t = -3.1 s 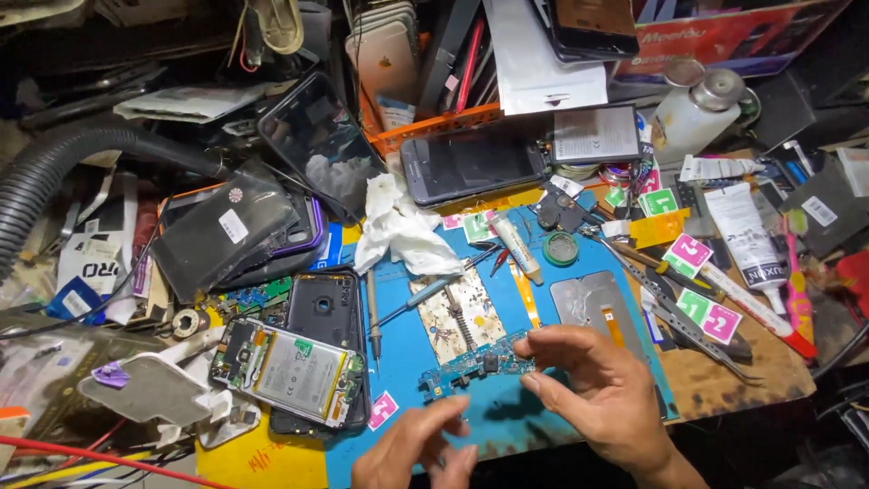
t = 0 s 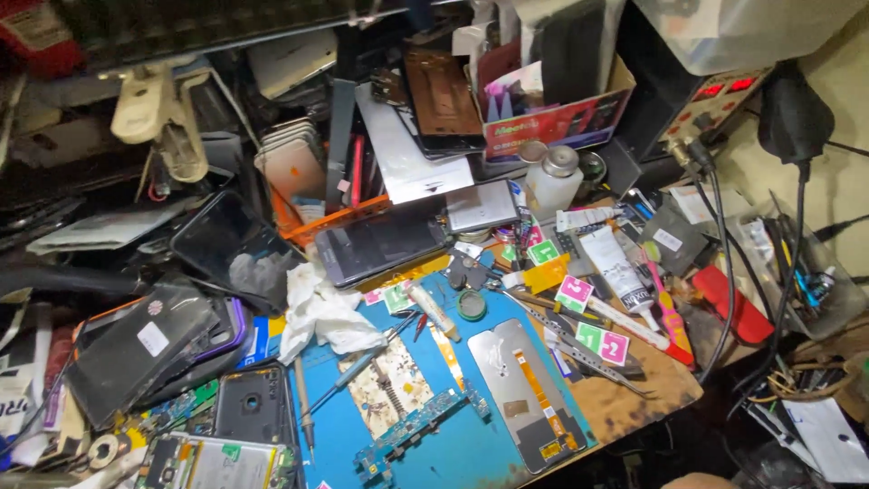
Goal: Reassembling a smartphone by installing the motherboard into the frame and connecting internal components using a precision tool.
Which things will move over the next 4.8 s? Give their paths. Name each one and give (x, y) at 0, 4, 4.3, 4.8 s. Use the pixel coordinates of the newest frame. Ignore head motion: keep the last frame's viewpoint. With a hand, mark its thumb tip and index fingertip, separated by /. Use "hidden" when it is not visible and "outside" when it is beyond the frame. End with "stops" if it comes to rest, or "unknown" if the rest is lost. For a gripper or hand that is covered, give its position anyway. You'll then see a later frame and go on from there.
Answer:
black smartphone: (383, 240) (351, 233) (428, 220) (475, 208)

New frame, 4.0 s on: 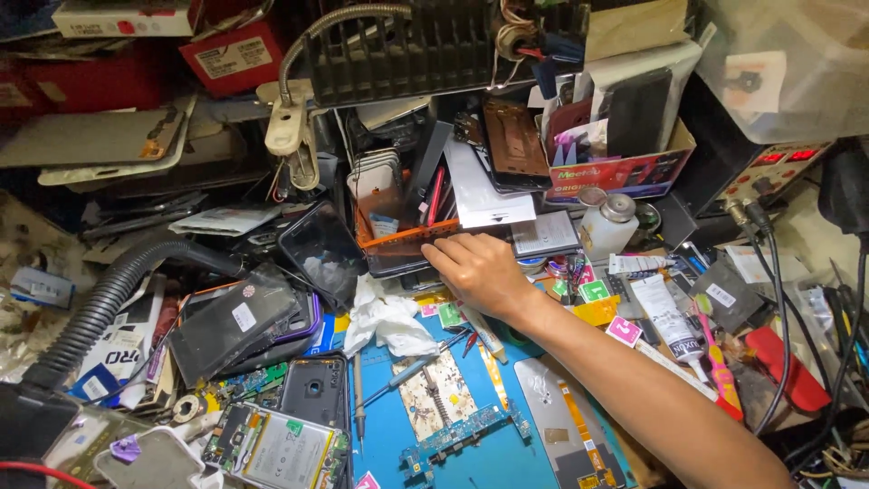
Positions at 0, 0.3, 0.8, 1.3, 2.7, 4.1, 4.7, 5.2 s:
black smartphone: (414, 254) (487, 251) (528, 246) (528, 249) (542, 237) (453, 274) (444, 260) (450, 261)
opened phone with yellow-edged battery: hidden (429, 264) (429, 264) (429, 264) (460, 259) (390, 301) (338, 362) (331, 305)
right hand: (442, 266)/(429, 252) (508, 262)/(496, 250) (557, 265)/(539, 235) (547, 272)/(534, 235) (558, 252)/(550, 240) (468, 297)/(454, 280) (452, 284)/(445, 258) (508, 310)/(501, 284)

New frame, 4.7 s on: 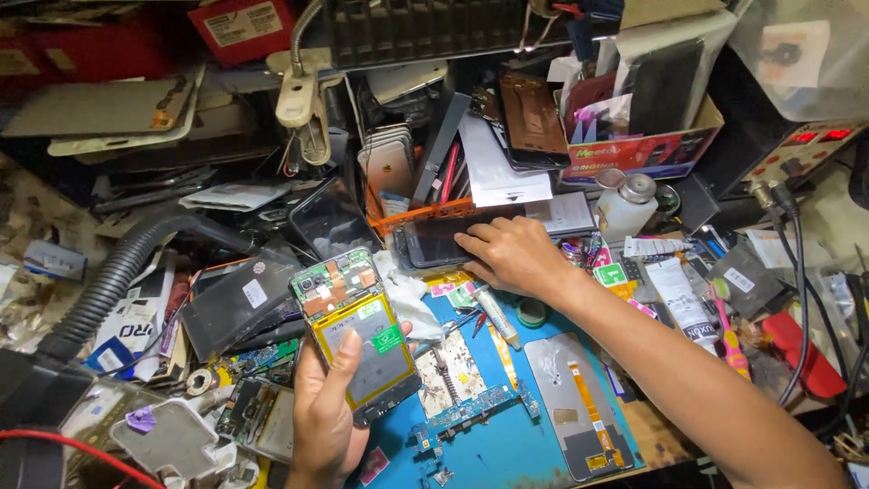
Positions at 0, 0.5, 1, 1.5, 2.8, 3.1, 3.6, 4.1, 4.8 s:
opened phone with yellow-edged battery: (357, 336) (345, 280) (369, 256) (367, 270) (368, 275) (351, 270) (348, 270) (359, 252) (349, 254)
precision screwdriver: hidden hidden hidden hidden (493, 295) (412, 305) (401, 322) (406, 317) (396, 319)
left hand: (351, 334)/(350, 298) (289, 278)/(361, 231) (328, 251)/(396, 212) (332, 265)/(375, 222) (318, 260)/(382, 233) (304, 258)/(369, 232) (301, 259)/(364, 235) (324, 248)/(383, 229) (321, 258)/(363, 232)
right hand: (467, 263)/(460, 236) (525, 289)/(518, 262) (671, 357)/(663, 342) (643, 332)/(644, 328) (524, 306)/(536, 302) (432, 307)/(410, 292) (407, 328)/(402, 312) (420, 315)/(439, 327) (402, 321)/(400, 323)

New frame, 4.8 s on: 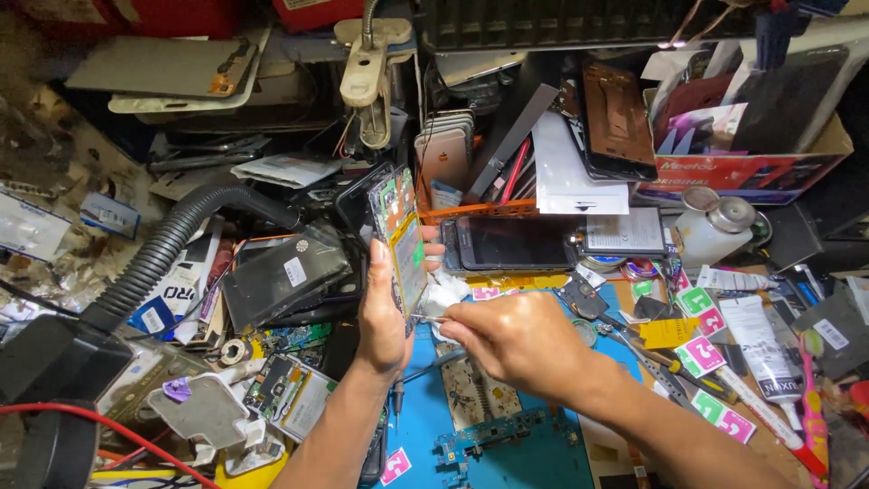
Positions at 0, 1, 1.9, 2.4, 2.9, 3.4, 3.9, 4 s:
opened phone with yellow-edged battery: (401, 244) (355, 239) (374, 257) (375, 253) (375, 253) (379, 257) (383, 258) (387, 257)
precision screwdriver: (441, 321) hidden (579, 347) (402, 327) (403, 324) (409, 329) (414, 329) (417, 331)
crumpled white tissue: (443, 295) (760, 297) (777, 277) stops
left hand: (372, 247)/(416, 223) (321, 244)/(371, 202) (332, 242)/(397, 227) (332, 242)/(402, 232) (334, 245)/(402, 232) (342, 255)/(410, 242) (347, 260)/(416, 247) (353, 265)/(419, 249)
right hand: (449, 324)/(445, 325) (805, 301)/(794, 271) (589, 367)/(572, 340) (413, 338)/(404, 318) (419, 339)/(412, 319) (416, 339)/(419, 332) (420, 334)/(419, 318) (421, 333)/(439, 346)

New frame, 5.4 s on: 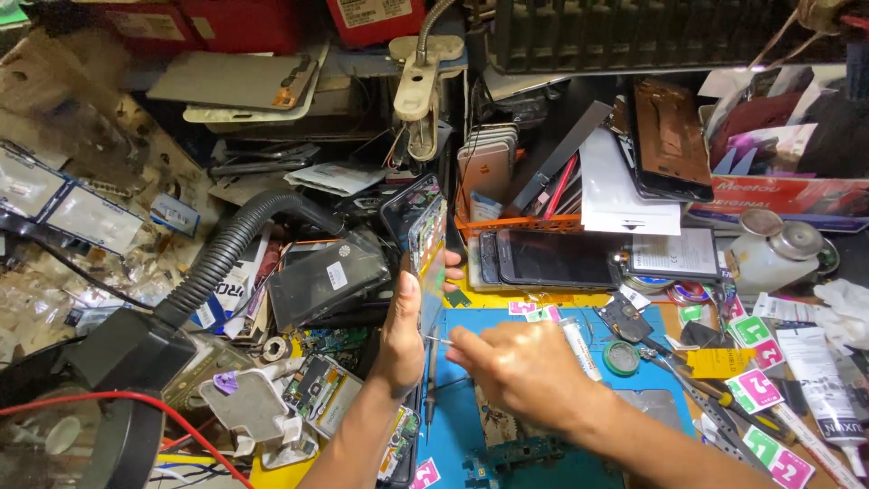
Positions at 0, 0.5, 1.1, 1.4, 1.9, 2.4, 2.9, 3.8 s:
left hand: (401, 281)/(454, 259) (406, 274)/(465, 267) (405, 271)/(467, 271) (408, 271)/(461, 268) (410, 270)/(455, 264) (408, 271)/(468, 271) stops
right hand: (451, 355)/(465, 348) (457, 349)/(486, 362) (448, 354)/(488, 365) (459, 353)/(497, 372) (455, 337)/(486, 360) (460, 348)/(502, 363) (455, 353)/(500, 366) (453, 354)/(498, 362)

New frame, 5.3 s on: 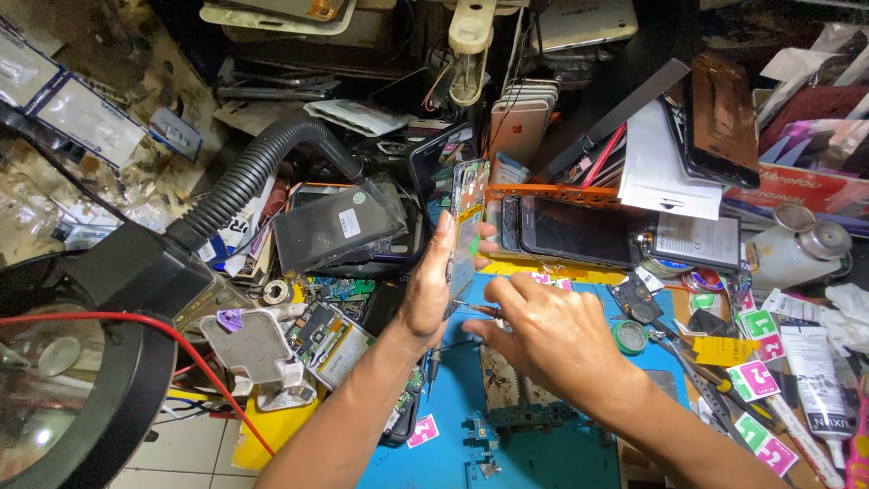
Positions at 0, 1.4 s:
precision screwdriver: (483, 311) (474, 332)
left hand: (436, 220)/(496, 233) (425, 212)/(480, 214)
right hand: (464, 331)/(504, 308) (461, 311)/(466, 320)

